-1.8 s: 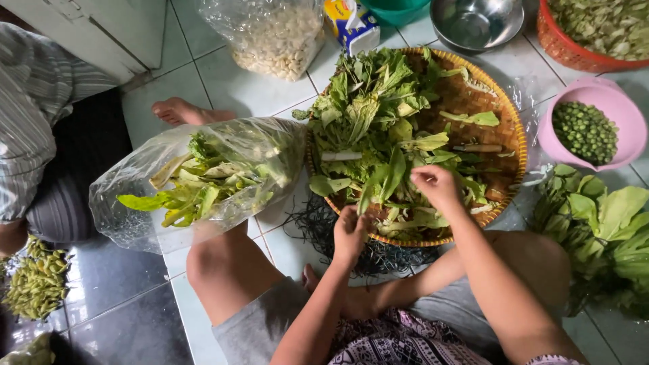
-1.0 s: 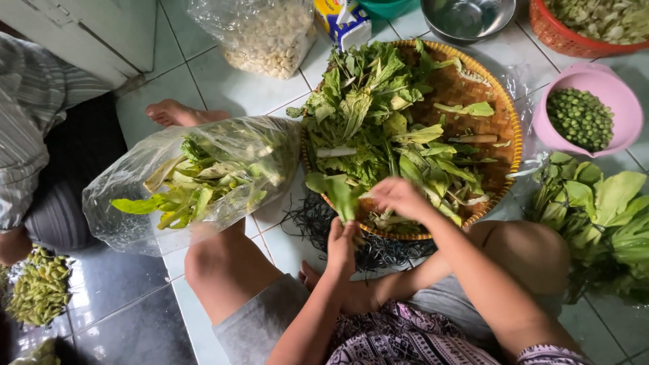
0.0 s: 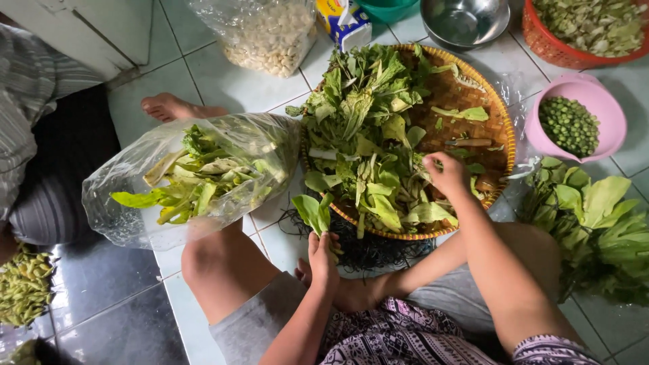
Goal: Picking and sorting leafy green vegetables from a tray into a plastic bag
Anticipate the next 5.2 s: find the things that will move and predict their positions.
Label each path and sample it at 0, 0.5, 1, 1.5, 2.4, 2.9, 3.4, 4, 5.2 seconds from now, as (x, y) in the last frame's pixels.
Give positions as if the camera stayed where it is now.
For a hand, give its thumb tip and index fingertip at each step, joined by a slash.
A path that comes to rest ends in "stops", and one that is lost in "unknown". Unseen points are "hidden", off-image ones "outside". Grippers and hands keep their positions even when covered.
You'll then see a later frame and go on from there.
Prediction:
clear plastic bag of greens: (197, 177) (197, 177) (197, 177) (199, 180) (231, 171) (239, 179) (246, 179) (241, 181) (175, 166)
small bunch of smooth bok choy leaves: (315, 215) (326, 212) (332, 246) (204, 234) (257, 256) (257, 280) (261, 274) (269, 278) (165, 249)
large handful of leafy stalks: (380, 193) (372, 182) (417, 160) (447, 115) (247, 60) (235, 177) (223, 176) (211, 196) (156, 180)
left hand: (323, 233)/(327, 234) (335, 232)/(340, 232) (307, 257)/(307, 255) (181, 254)/(142, 226) (216, 252)/(219, 247) (212, 262)/(229, 264) (224, 266)/(225, 257) (236, 281)/(216, 251) (183, 268)/(134, 246)
right hand: (425, 160)/(427, 158) (356, 211)/(385, 164) (423, 167)/(431, 156) (455, 135)/(455, 122) (261, 120)/(259, 60) (277, 182)/(249, 173) (256, 212)/(240, 170) (202, 145)/(203, 146) (320, 189)/(317, 172)

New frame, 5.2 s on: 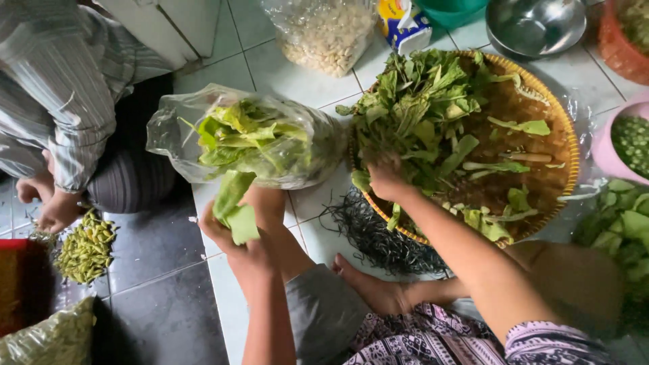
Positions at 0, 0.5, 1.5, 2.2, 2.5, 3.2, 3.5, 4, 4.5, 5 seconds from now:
small bunch of smooth bok choy leaves: (236, 206) (352, 228) (335, 223) (346, 222) (370, 228) (431, 181) (396, 187) (381, 193) (388, 202) (393, 201)
small knife with wooden handle: (525, 157) (525, 157) (525, 157) (525, 157) (525, 157) (525, 157) hidden hidden hidden (449, 206)
left hand: (248, 226)/(212, 199) (347, 244)/(347, 226) (351, 233)/(353, 228) (360, 235)/(364, 234) (379, 243)/(389, 240) (449, 205)/(439, 203) (417, 208)/(412, 199) (401, 193)/(405, 193) (408, 197)/(409, 198) (414, 202)/(412, 202)
right hand: (369, 183)/(368, 167) (392, 207)/(391, 203) (394, 200)/(395, 197) (462, 169)/(454, 156) (469, 172)/(462, 170) (458, 180)/(467, 168) (512, 157)/(511, 143) (503, 171)/(500, 150) (438, 210)/(430, 200) (443, 204)/(434, 198)

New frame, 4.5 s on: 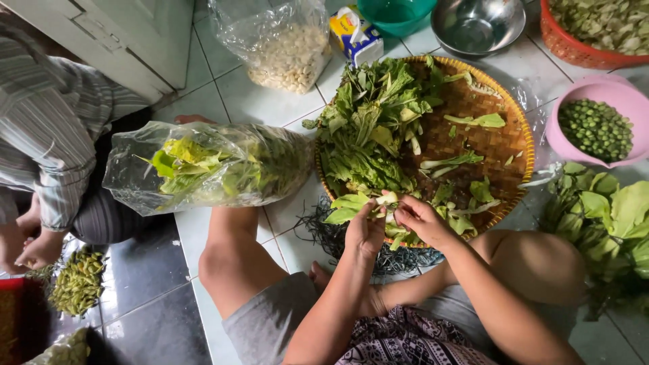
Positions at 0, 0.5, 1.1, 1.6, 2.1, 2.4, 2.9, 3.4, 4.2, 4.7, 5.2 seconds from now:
small bunch of smooth bok choy leaves: (353, 208) (355, 206) (348, 197) (345, 197) (366, 205) (355, 201) (352, 204) (339, 202) (304, 220) (295, 223) (301, 223)
small knife with wooden handle: hidden (407, 205) (405, 200) (395, 216) hidden hidden hidden hidden hidden hidden hidden
ruffled green leaf: hidden hidden hidden hidden hidden hidden hidden hidden hidden (406, 177) (467, 141)
left hand: (371, 200)/(373, 201) (378, 204)/(378, 204) (378, 203)/(374, 198) (372, 201)/(373, 195) (380, 201)/(376, 203) (370, 199)/(371, 203) (370, 204)/(367, 201) (365, 219)/(357, 213) (314, 236)/(322, 239) (317, 241)/(322, 236) (321, 241)/(324, 234)
right hand: (395, 211)/(387, 202) (398, 204)/(390, 199) (392, 200)/(392, 204) (392, 218)/(384, 211) (394, 208)/(396, 208) (393, 215)/(384, 194) (383, 210)/(377, 195) (394, 202)/(408, 182) (380, 180)/(386, 167) (420, 186)/(417, 166) (487, 120)/(475, 110)

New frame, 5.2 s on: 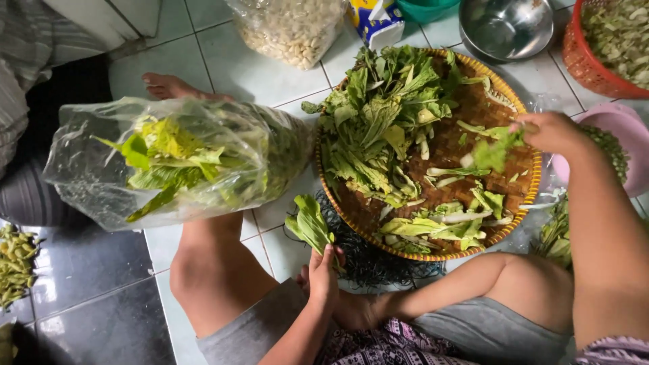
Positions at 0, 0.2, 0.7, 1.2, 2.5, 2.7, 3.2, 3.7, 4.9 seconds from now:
small bunch of smooth bok choy leaves: (311, 226) (310, 224) (317, 221) (322, 225) (343, 195) (394, 205) (506, 155) stops
small knife with wooden handle: hidden hidden hidden hidden hidden hidden hidden (467, 202) (414, 234)
ruffled green leaf: (491, 152) (466, 117) stops
small yellow-green leafy sprig: hidden hidden hidden hidden hidden hidden (410, 196) (404, 191) (392, 195)
left hand: (329, 246)/(333, 239) (328, 245)/(332, 237) (333, 242)/(339, 237) (337, 246)/(343, 241) (364, 222)/(363, 219) (398, 238)/(393, 230) (398, 228)/(415, 211) (404, 202)/(402, 192) (400, 217)/(387, 203)
right hand: (528, 136)/(515, 123) (514, 116)/(511, 88) (470, 207)/(439, 195) (384, 185)/(383, 173) (429, 228)/(427, 213) (403, 229)/(415, 226) (509, 155)/(512, 171) (476, 198)/(455, 182) (410, 222)/(399, 209)

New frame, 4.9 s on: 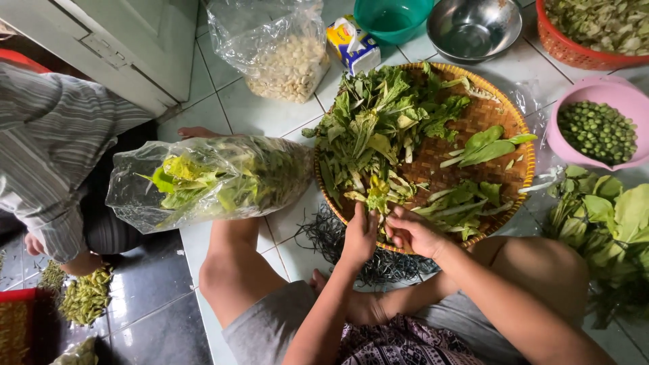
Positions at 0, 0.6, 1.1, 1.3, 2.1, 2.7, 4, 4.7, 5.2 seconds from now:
small knife with wooden handle: (398, 229) (396, 232) (399, 232) hidden hidden hidden (414, 203) (410, 210) (413, 206)
ruffled green leaf: (444, 116) (444, 116) (444, 116) (444, 116) (435, 99) (389, 203) (379, 212) (379, 212) (384, 213)
small yellow-green leafy sprig: (377, 198) (383, 205) (386, 205) (390, 189) (385, 195) stops
left hand: (375, 214)/(366, 204) (377, 223)/(375, 217) (379, 226)/(377, 222) (374, 216)/(377, 217) (349, 218)/(349, 217) (389, 220)/(384, 214) (373, 222)/(382, 224) (372, 226)/(380, 221) (382, 225)/(378, 223)
right hand: (391, 218)/(382, 209) (385, 214)/(387, 209) (387, 210)/(391, 209) (392, 206)/(400, 184) (433, 128)/(429, 121) (401, 233)/(396, 232) (413, 192)/(412, 189) (391, 216)/(412, 221) (395, 209)/(402, 203)

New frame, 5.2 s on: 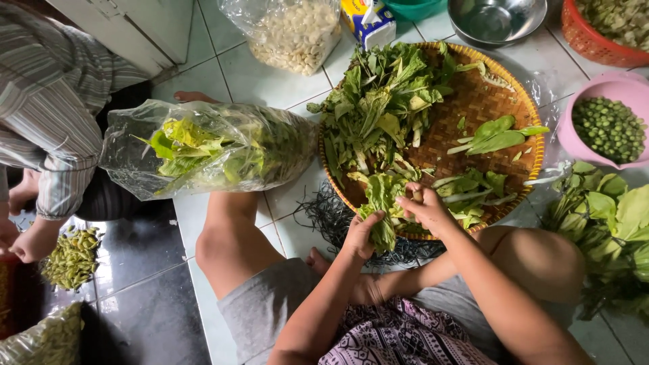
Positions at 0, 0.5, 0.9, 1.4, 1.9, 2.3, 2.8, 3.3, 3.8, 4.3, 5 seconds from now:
small knife with wooden handle: (416, 196) (435, 184) hidden hidden hidden hidden hidden hidden (448, 184) hidden hidden
ruffled green leaf: (385, 201) (381, 224) (334, 210) (334, 213) (341, 213) (334, 209) (363, 186) (373, 199) (369, 195) hidden hidden
pale crinkled cabbage leaf: hidden hidden hidden hidden (368, 99) (384, 111) (399, 203) (415, 209) (412, 201) (396, 225) (337, 209)
left hand: (381, 212)/(377, 210) (382, 236)/(378, 229) (344, 224)/(341, 219) (351, 223)/(345, 222) (356, 227)/(354, 221) (354, 222)/(345, 218) (378, 199)/(380, 192) (388, 212)/(381, 203) (382, 214)/(375, 206) (378, 214)/(390, 218) (345, 212)/(336, 207)
right hand: (397, 197)/(404, 192) (419, 177)/(421, 184) (414, 194)/(417, 189) (385, 220)/(387, 220) (342, 107)/(372, 99) (398, 110)/(412, 107) (421, 207)/(403, 214) (420, 198)/(416, 185) (419, 187)/(426, 191) (394, 202)/(400, 193) (396, 171)/(397, 160)

